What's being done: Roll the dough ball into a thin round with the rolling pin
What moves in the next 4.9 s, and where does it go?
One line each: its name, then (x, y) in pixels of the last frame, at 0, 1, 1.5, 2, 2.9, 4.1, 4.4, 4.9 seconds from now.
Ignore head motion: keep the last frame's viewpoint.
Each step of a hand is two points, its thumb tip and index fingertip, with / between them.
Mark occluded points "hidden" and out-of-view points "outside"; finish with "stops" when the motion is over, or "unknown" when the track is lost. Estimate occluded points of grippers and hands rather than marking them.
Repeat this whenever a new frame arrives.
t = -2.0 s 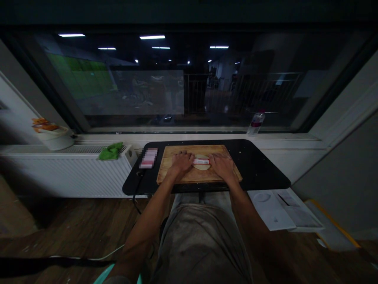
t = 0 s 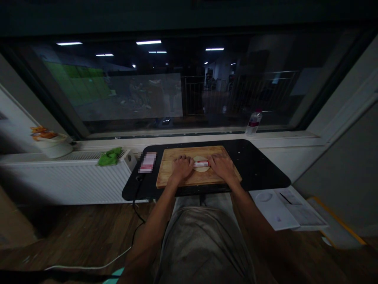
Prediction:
left hand: (192, 159)/(189, 162) (192, 159)/(191, 156) (191, 156)/(189, 158) (191, 163)/(191, 162) (192, 158)/(191, 155) (194, 161)/(192, 157) (195, 156)/(192, 155) (194, 152)/(191, 153)
right hand: (209, 155)/(211, 159) (209, 156)/(210, 157) (210, 155)/(211, 158) (210, 164)/(209, 161) (207, 160)/(206, 156) (204, 162)/(205, 157) (204, 156)/(206, 155) (204, 150)/(205, 153)

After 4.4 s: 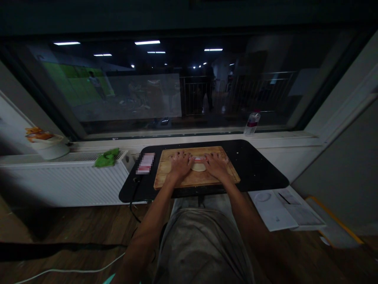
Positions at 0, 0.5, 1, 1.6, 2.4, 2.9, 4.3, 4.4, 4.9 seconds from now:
left hand: (193, 157)/(190, 156) (192, 153)/(189, 154) (191, 168)/(191, 161) (193, 165)/(193, 158) (192, 158)/(190, 158) (190, 164)/(189, 163) (191, 156)/(190, 156) (190, 155)/(188, 158) (187, 161)/(190, 162)
right hand: (203, 157)/(204, 156) (202, 151)/(203, 154) (205, 165)/(205, 160) (204, 159)/(204, 158) (205, 154)/(204, 156) (209, 163)/(206, 158) (205, 150)/(208, 154) (206, 152)/(209, 156) (210, 162)/(207, 159)

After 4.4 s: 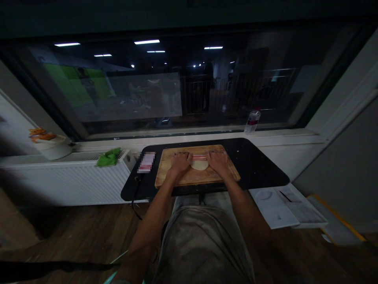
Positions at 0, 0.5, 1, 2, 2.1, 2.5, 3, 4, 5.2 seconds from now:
right hand: (207, 151)/(209, 155) (210, 160)/(207, 157) (210, 162)/(209, 157) (212, 154)/(209, 155) (212, 155)/(209, 156) (214, 163)/(210, 159) (210, 154)/(209, 156) (213, 161)/(210, 159) (210, 149)/(210, 151)

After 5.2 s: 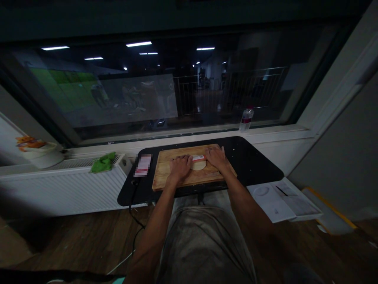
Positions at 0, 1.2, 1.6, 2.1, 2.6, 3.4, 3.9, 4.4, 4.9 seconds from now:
wooden rolling pin with red and white label: (200, 158) (201, 161) (201, 157) (202, 160) (203, 165) (200, 162) (200, 165) (200, 168) (198, 169)
left hand: (191, 157)/(189, 159) (191, 156)/(189, 155) (192, 156)/(189, 156) (192, 157)/(190, 160) (192, 159)/(192, 161) (191, 161)/(192, 159) (190, 162)/(192, 163) (189, 164)/(192, 165) (189, 165)/(191, 167)
right hand: (206, 148)/(206, 151) (210, 153)/(209, 155) (206, 147)/(207, 151) (211, 152)/(209, 154) (216, 162)/(213, 158) (201, 156)/(203, 155) (204, 156)/(204, 155) (205, 158)/(206, 159) (205, 161)/(206, 161)

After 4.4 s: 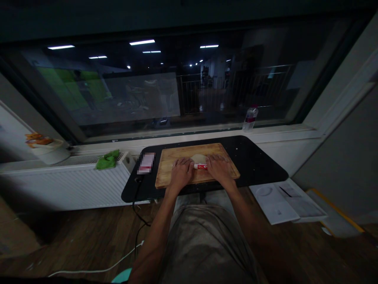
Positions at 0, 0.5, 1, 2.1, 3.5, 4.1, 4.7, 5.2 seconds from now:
left hand: (191, 163)/(194, 163) (191, 163)/(193, 165) (192, 165)/(192, 159) (191, 158)/(191, 153) (191, 161)/(192, 159) stops

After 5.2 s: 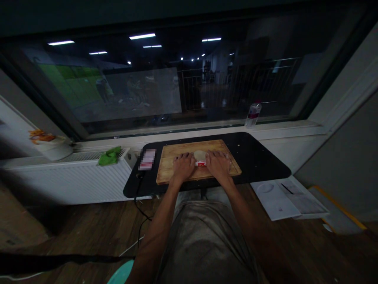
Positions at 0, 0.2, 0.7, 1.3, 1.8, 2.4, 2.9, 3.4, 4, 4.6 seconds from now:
right hand: (207, 154)/(208, 152) (208, 155)/(208, 153) (208, 156)/(208, 156) (209, 159)/(207, 158) (207, 155)/(207, 154) (207, 154)/(207, 156) (208, 161)/(207, 156) (208, 162)/(210, 156) (206, 150)/(206, 149) (207, 157)/(207, 153)

